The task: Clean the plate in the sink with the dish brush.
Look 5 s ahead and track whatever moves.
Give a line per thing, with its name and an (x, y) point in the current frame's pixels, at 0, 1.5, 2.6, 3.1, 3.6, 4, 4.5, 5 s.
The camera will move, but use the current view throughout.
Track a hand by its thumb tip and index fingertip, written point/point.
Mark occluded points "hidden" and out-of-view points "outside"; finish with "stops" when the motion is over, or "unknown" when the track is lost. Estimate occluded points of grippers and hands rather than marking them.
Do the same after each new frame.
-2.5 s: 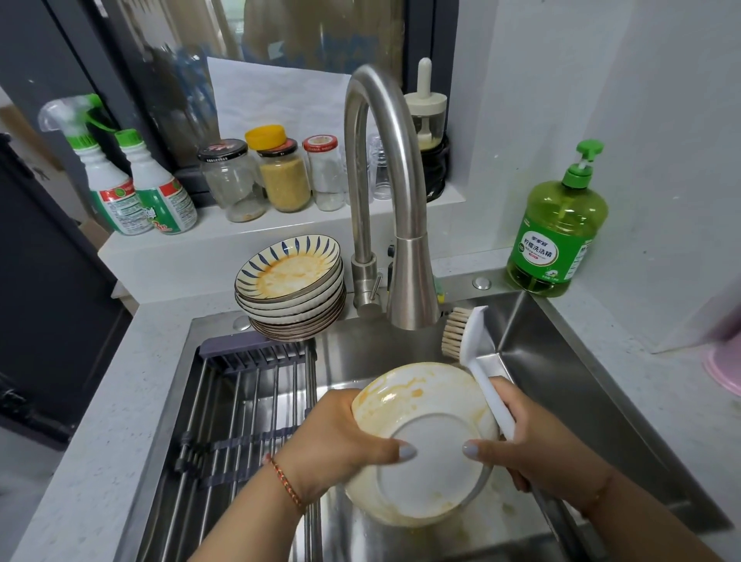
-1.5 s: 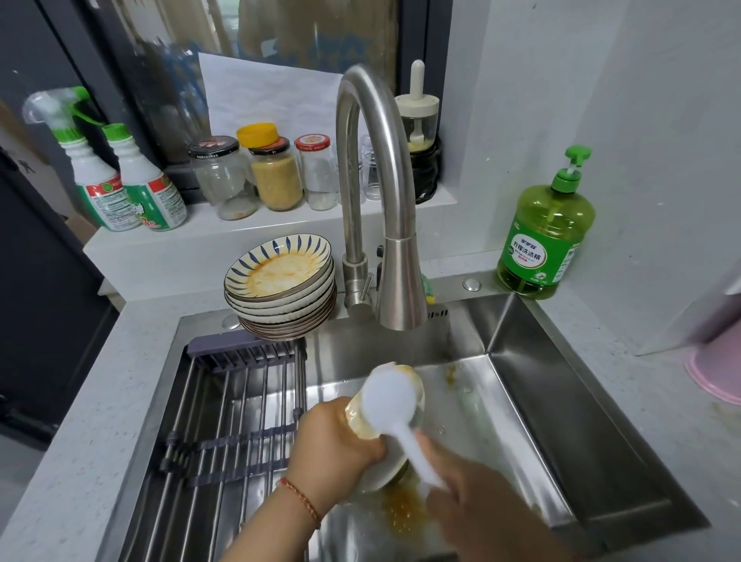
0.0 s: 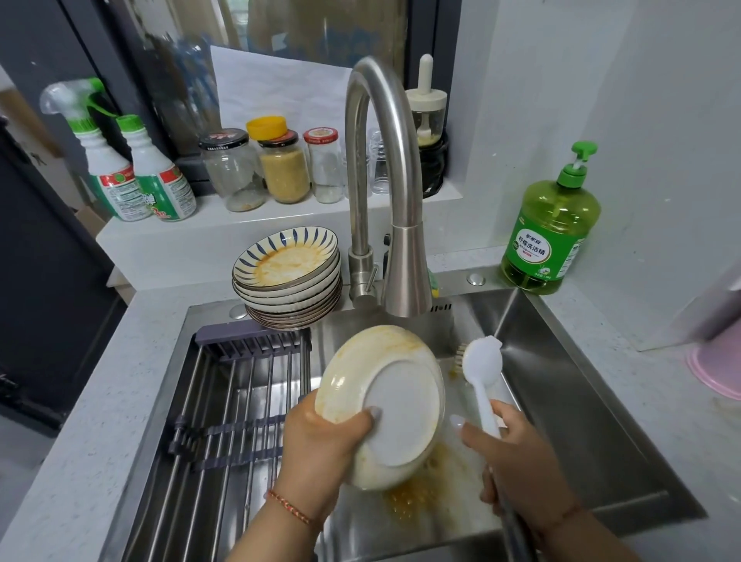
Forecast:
blue-striped ceramic plate: (381, 407) (390, 423) (388, 437) (385, 434) (406, 413) (380, 425) (377, 422) (399, 422)
white dish brush with gray handle: (494, 440) (475, 441) (483, 435) (444, 447) (401, 484) (481, 440) (501, 443) (511, 440)
left hand: (383, 417)/(359, 393) (393, 439)/(378, 427) (383, 456)/(372, 444) (388, 448)/(373, 442) (393, 442)/(378, 442) (378, 442)/(359, 421) (380, 433)/(361, 409) (395, 416)/(377, 397)
right hand: (449, 417)/(467, 415) (466, 423)/(434, 377) (469, 419)/(442, 410) (436, 426)/(409, 382) (390, 458)/(380, 399) (477, 436)/(444, 415) (472, 426)/(490, 444) (489, 439)/(479, 430)

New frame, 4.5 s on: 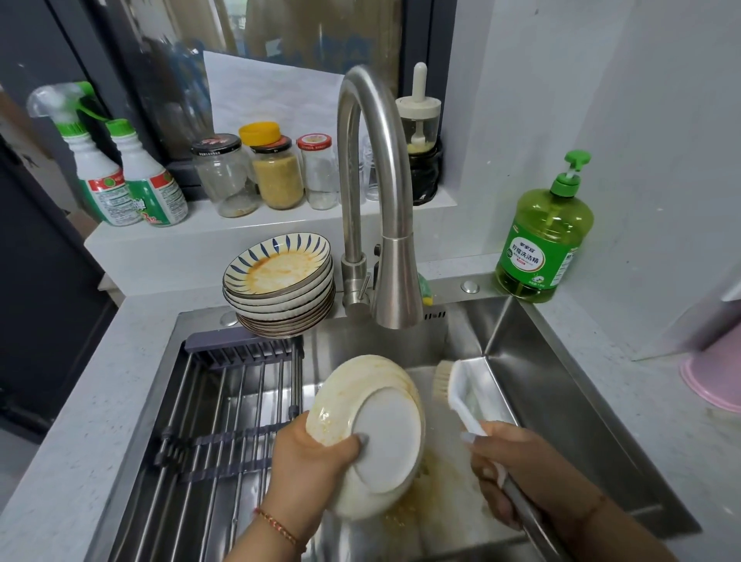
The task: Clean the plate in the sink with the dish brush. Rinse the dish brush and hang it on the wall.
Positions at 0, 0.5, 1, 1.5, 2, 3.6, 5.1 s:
blue-striped ceramic plate: (367, 436) (390, 435) (409, 430) (330, 389) (253, 259) (276, 260) (276, 260)
white dish brush with gray handle: (492, 458) (503, 455) (517, 446) (487, 445) (442, 423) (448, 444) (441, 441)
left hand: (370, 448)/(351, 421) (386, 429)/(368, 409) (411, 433)/(389, 410) (316, 448)/(313, 437) (256, 310)/(250, 299) (342, 272)/(342, 272) unknown
right hand: (463, 440)/(481, 459) (480, 454)/(470, 444) (494, 443)/(489, 438) (473, 456)/(458, 449) (443, 463)/(415, 439) (465, 431)/(434, 399) (439, 442)/(401, 432)

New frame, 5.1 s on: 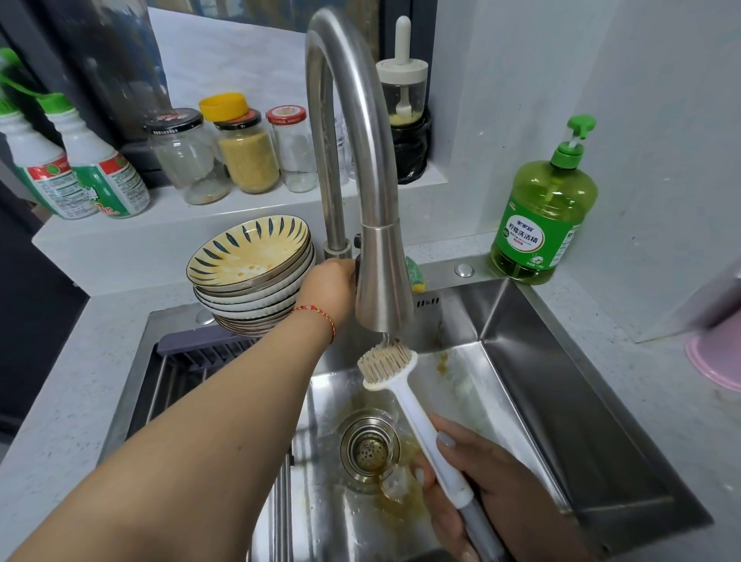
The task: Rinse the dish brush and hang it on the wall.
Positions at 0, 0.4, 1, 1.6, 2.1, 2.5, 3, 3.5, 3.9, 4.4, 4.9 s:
white dish brush with gray handle: (440, 461) (436, 454) (455, 460) (444, 453) (483, 476) (459, 476) (442, 480) (495, 440) (558, 440) (660, 336) outside
right hand: (437, 469)/(394, 448) (430, 445)/(394, 461) (440, 445)/(420, 404) (431, 422)/(398, 400) (476, 444)/(435, 420) (449, 435)/(405, 397) (431, 467)/(393, 413) (471, 441)/(464, 434) (530, 457)/(525, 419) (632, 339)/(608, 347) outside

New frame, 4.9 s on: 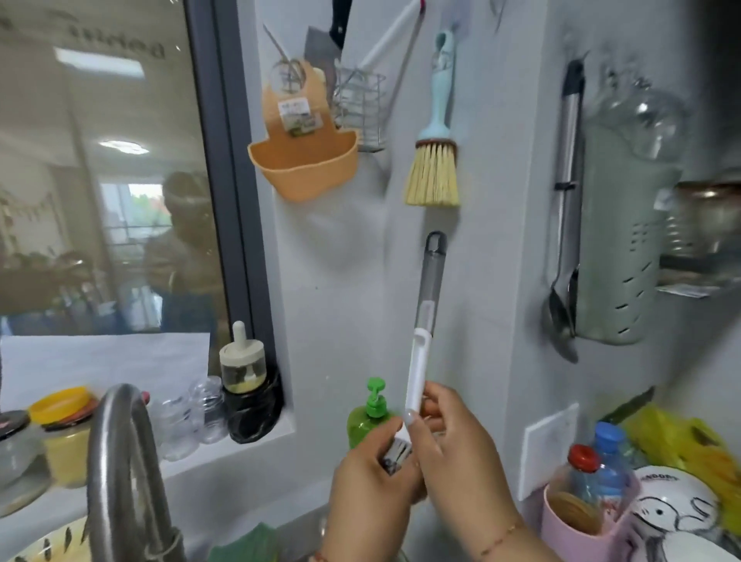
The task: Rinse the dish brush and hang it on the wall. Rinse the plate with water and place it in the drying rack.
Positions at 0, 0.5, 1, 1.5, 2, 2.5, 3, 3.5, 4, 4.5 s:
blue-striped ceramic plate: (53, 546) (53, 546) (53, 546) (53, 546) (53, 546) (53, 546) outside outside outside outside
white dish brush with gray handle: (419, 351) (514, 99) (502, 90) (489, 105) hidden hidden hidden hidden hidden hidden
left hand: (428, 446)/(433, 420) (501, 232)/(505, 222) (493, 197)/(492, 201) (457, 234)/(431, 247) outside outside outside outside outside outside
right hand: (405, 411)/(402, 401) (495, 157)/(489, 179) (487, 131)/(487, 157) (458, 236)/(460, 220) outside outside (95, 553)/outside outside unknown

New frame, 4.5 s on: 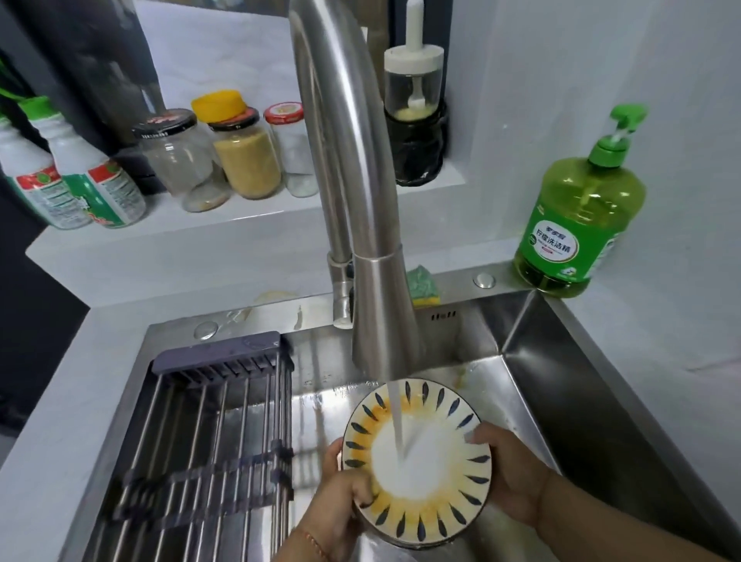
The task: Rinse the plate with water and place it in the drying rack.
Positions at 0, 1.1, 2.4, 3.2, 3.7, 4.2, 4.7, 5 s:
blue-striped ceramic plate: (416, 460) (410, 476) (405, 479) (405, 495) (422, 498) (406, 491) (413, 474) (413, 475)
stack of patterned plates: (411, 527) (413, 541) outside stops
left hand: (365, 516)/(364, 444) (370, 487)/(347, 490) (359, 471)/(371, 460) (342, 467)/(367, 460) (351, 472)/(382, 466) (352, 456)/(369, 458) (402, 419)/(398, 434) (349, 390)/(375, 407)
right hand: (460, 443)/(433, 432) (443, 446)/(462, 435) (428, 539)/(423, 508) outside/(406, 483) (362, 509)/(345, 458) outside/(412, 485) (425, 518)/(418, 487) (416, 512)/(427, 505)

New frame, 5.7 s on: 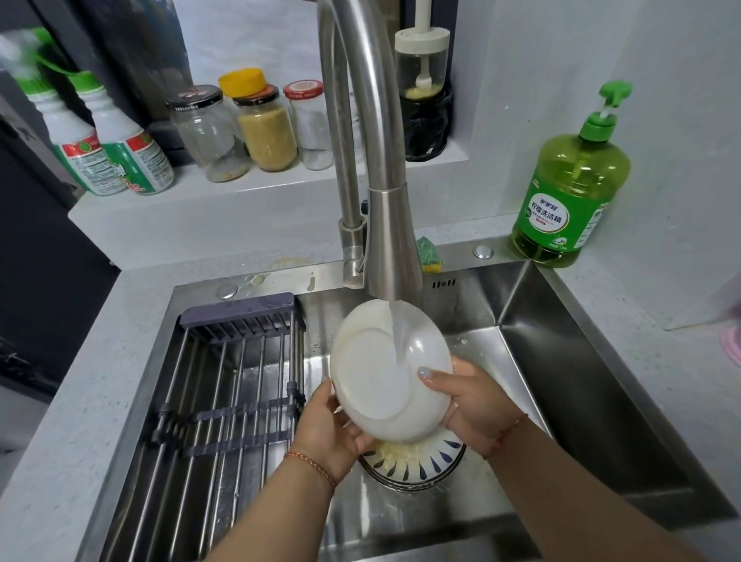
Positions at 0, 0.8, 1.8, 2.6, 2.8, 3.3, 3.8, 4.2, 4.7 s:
blue-striped ceramic plate: (390, 370) (420, 442) (396, 396) (389, 386) (391, 393) (362, 407) (278, 369) (180, 347) (173, 353)
left hand: (338, 375)/(361, 387) (351, 402)/(389, 400) (324, 382)/(352, 378) (374, 379)/(371, 362) (364, 377)/(370, 370) (310, 365)/(335, 364) (221, 316)/(266, 325) (118, 342)/(168, 330) (105, 354)/(150, 348)
right hand: (414, 375)/(402, 358) (463, 415)/(428, 404) (423, 379)/(403, 374) (394, 424)/(386, 405) (372, 445)/(347, 397) (338, 394)/(344, 359) (279, 426)/(278, 415) (180, 364)/(168, 364) (142, 373)/(148, 375)

